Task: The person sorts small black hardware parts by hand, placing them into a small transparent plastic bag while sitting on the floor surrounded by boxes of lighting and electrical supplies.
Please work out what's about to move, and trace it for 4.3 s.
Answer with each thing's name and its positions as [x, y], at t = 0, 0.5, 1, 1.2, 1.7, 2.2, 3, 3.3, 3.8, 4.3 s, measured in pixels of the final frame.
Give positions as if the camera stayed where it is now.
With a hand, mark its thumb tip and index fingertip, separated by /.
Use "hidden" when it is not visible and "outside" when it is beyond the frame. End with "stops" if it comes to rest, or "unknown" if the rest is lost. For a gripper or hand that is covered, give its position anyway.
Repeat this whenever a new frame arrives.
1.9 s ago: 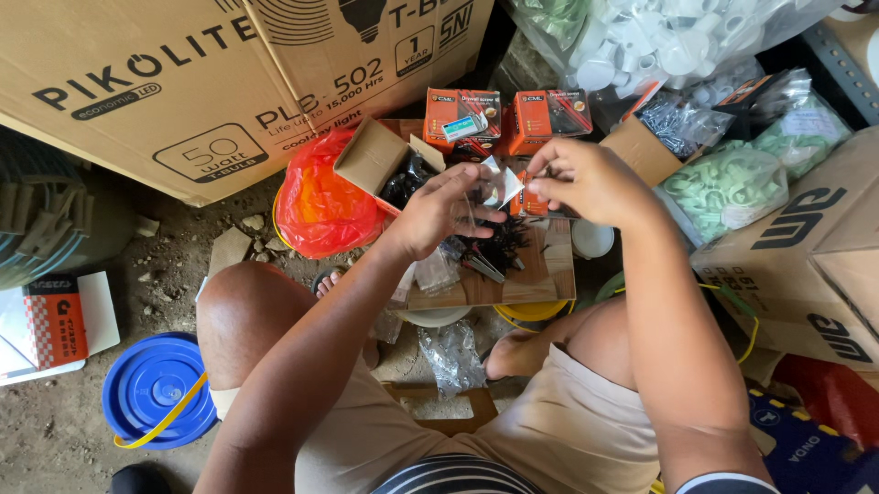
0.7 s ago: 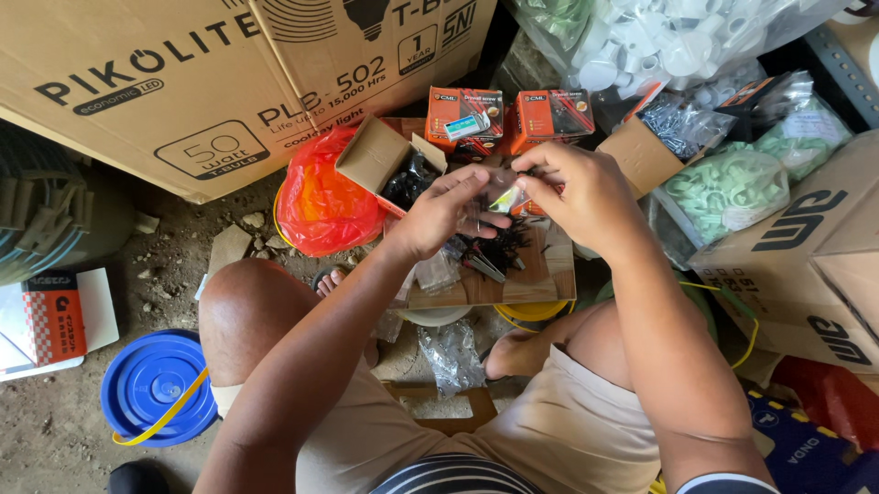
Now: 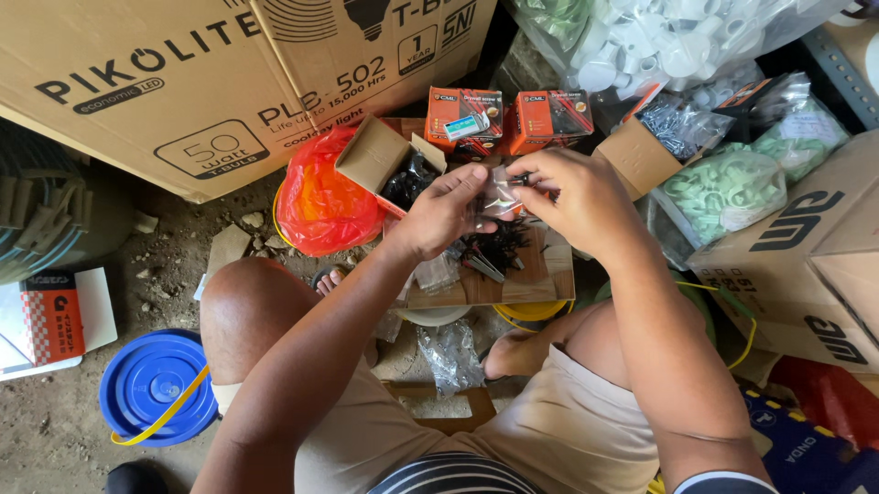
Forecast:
small transparent plastic bag: [496, 196] [496, 195] [495, 193] [494, 189] [492, 190] [487, 197] [475, 182] [479, 185] [479, 185] [472, 183]
left hand: [485, 169]/[508, 177] [482, 166]/[506, 171] [480, 166]/[507, 171] [478, 162]/[505, 164] [527, 234]/[507, 152] [513, 221]/[496, 192] [491, 206]/[471, 184] [493, 214]/[472, 188] [493, 213]/[474, 183] [487, 204]/[469, 176]
right hand: [522, 189]/[512, 169] [518, 182]/[512, 167] [510, 180]/[514, 173] [519, 173]/[520, 167] [520, 185]/[522, 182] [506, 207]/[508, 197] [475, 230]/[485, 220] [481, 235]/[489, 219] [486, 226]/[482, 221] [484, 193]/[483, 186]

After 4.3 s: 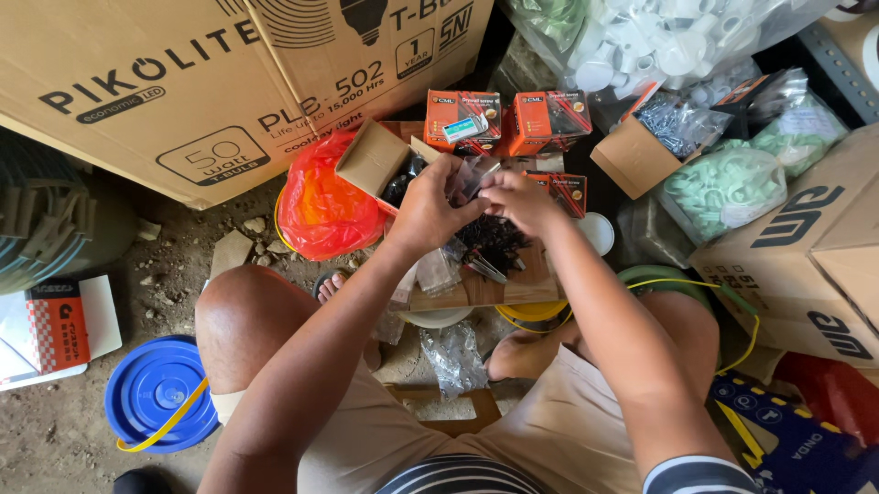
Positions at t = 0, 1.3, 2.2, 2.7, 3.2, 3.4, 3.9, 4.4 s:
left hand: [486, 203]/[468, 176] [499, 213]/[481, 181] [501, 213]/[489, 183] [503, 212]/[490, 187] [506, 214]/[486, 183] [500, 204]/[472, 183] [489, 196]/[469, 176] [474, 202]/[459, 176]
right hand: [484, 193]/[483, 186] [519, 156]/[522, 149] [511, 162]/[511, 163] [505, 170]/[504, 172] [530, 145]/[523, 140] [511, 161]/[505, 156] [483, 218]/[484, 211] [476, 246]/[485, 218]

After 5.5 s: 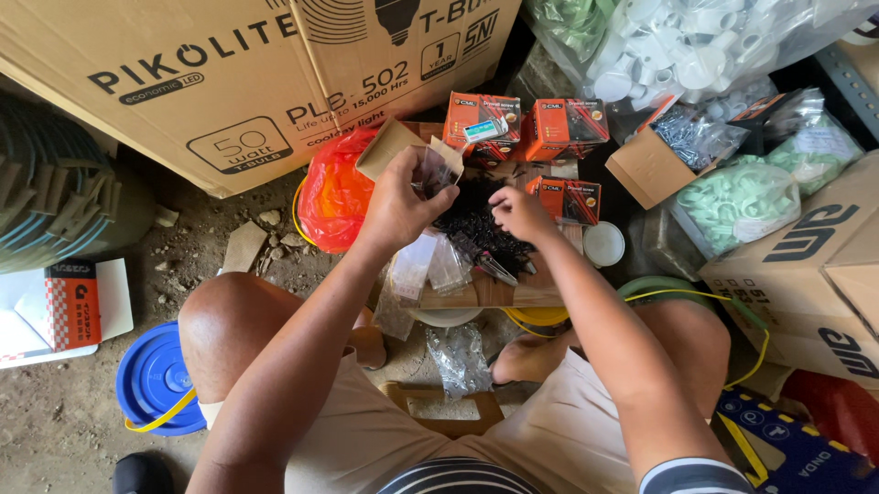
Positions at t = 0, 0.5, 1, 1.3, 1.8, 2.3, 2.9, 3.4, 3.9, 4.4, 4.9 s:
small transparent plastic bag: [434, 173] [437, 173] [442, 176] [450, 178] [476, 189] [474, 196] [478, 197] [478, 196] [480, 195] [478, 197] [470, 198]
third bunch of black screws: [497, 206] [514, 188] [541, 161] [544, 154] [509, 164] hidden hidden hidden hidden hidden hidden
left hand: [452, 195]/[434, 170] [454, 195]/[436, 169] [460, 198]/[443, 170] [467, 204]/[447, 176] [484, 222]/[466, 187] [488, 224]/[472, 192] [488, 222]/[476, 190] [488, 221]/[475, 190] [490, 220]/[479, 190] [494, 220]/[479, 191] [491, 214]/[472, 197]
right hand: [495, 213]/[491, 203] [518, 185]/[509, 176] [551, 165]/[541, 148] [556, 160]/[545, 143] [520, 170]/[512, 161] [501, 182]/[497, 177] [505, 177]/[497, 173] [506, 173]/[500, 170] [508, 171]/[503, 167] [502, 184]/[496, 177] [489, 206]/[477, 185]

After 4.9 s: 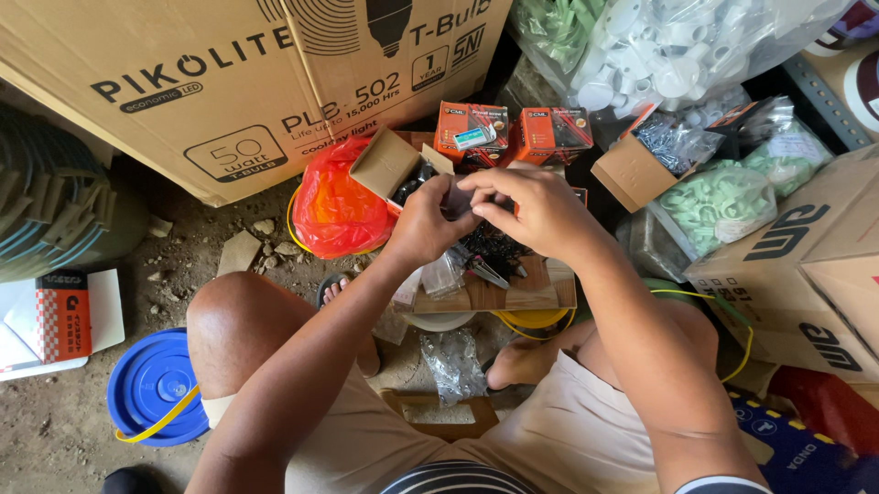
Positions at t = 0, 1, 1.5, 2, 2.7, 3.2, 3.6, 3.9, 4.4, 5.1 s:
small transparent plastic bag: [459, 200] [452, 185] [453, 185] [456, 183] [457, 184] [458, 184] [466, 189] [469, 191] [472, 189] [473, 198]
left hand: [480, 216]/[461, 201] [456, 213]/[444, 183] [458, 210]/[450, 176] [433, 175]/[448, 180] [434, 173]/[444, 182] [433, 173]/[444, 182] [441, 175]/[453, 186] [447, 179]/[458, 186] [450, 177]/[462, 187] [457, 180]/[469, 190]
right hand: [477, 206]/[465, 186] [486, 255]/[476, 224] [485, 238]/[485, 235] [487, 215]/[482, 211] [488, 214]/[484, 205] [510, 168]/[508, 154] [519, 157]/[522, 138] [510, 158]/[513, 139] [507, 162]/[507, 148] [491, 176]/[484, 167]

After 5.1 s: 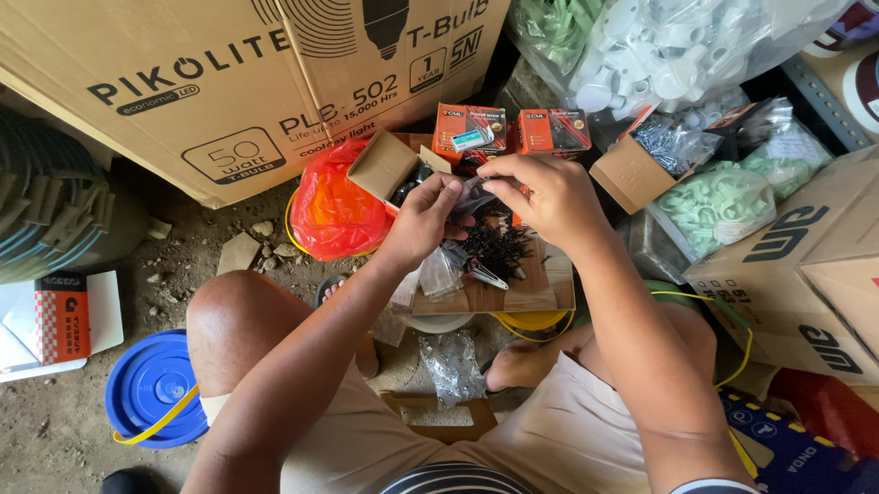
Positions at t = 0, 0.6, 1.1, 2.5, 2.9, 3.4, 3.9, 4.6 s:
small transparent plastic bag: [471, 200] [475, 195] [464, 186] [463, 182] [469, 181] [474, 183] [477, 185] [480, 188]
fifth bunch of black screws: hidden hidden hidden hidden hidden [525, 158] [522, 157] [498, 169]
left hand: [455, 182]/[468, 192] [458, 181]/[470, 190] [444, 177]/[453, 187] [442, 171]/[452, 181] [447, 171]/[457, 181] [451, 172]/[463, 181] stops
right hand: [488, 179]/[481, 170] [494, 168]/[485, 165] [476, 226]/[478, 218] [481, 213]/[481, 205] [500, 183]/[492, 178] [534, 154]/[526, 148] [534, 152]/[523, 145] [510, 169]/[501, 163]

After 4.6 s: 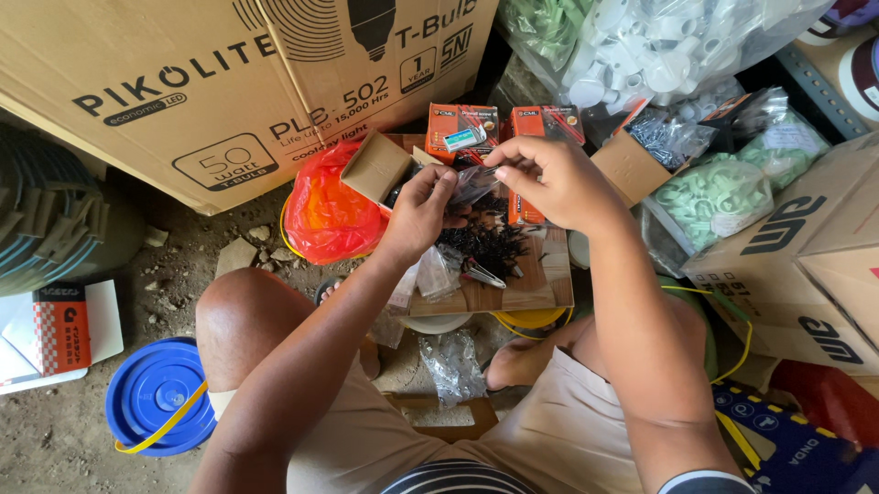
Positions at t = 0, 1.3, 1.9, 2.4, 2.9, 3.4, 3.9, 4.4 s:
small transparent plastic bag: [472, 188] [475, 190] [475, 192] [477, 192] [484, 185] [491, 181] [504, 192] [477, 173]
left hand: [447, 175]/[460, 183] [455, 175]/[469, 184] [455, 175]/[470, 184] [458, 175]/[470, 185] [472, 202]/[477, 173] [489, 205]/[481, 174] [490, 212]/[493, 188] [480, 196]/[473, 180]
right hand: [500, 169]/[492, 163] [503, 180]/[497, 175] [501, 180]/[492, 177] [501, 177]/[493, 174] [517, 164]/[509, 160] [531, 166]/[521, 161] [548, 158]/[537, 151] [534, 167]/[523, 159]

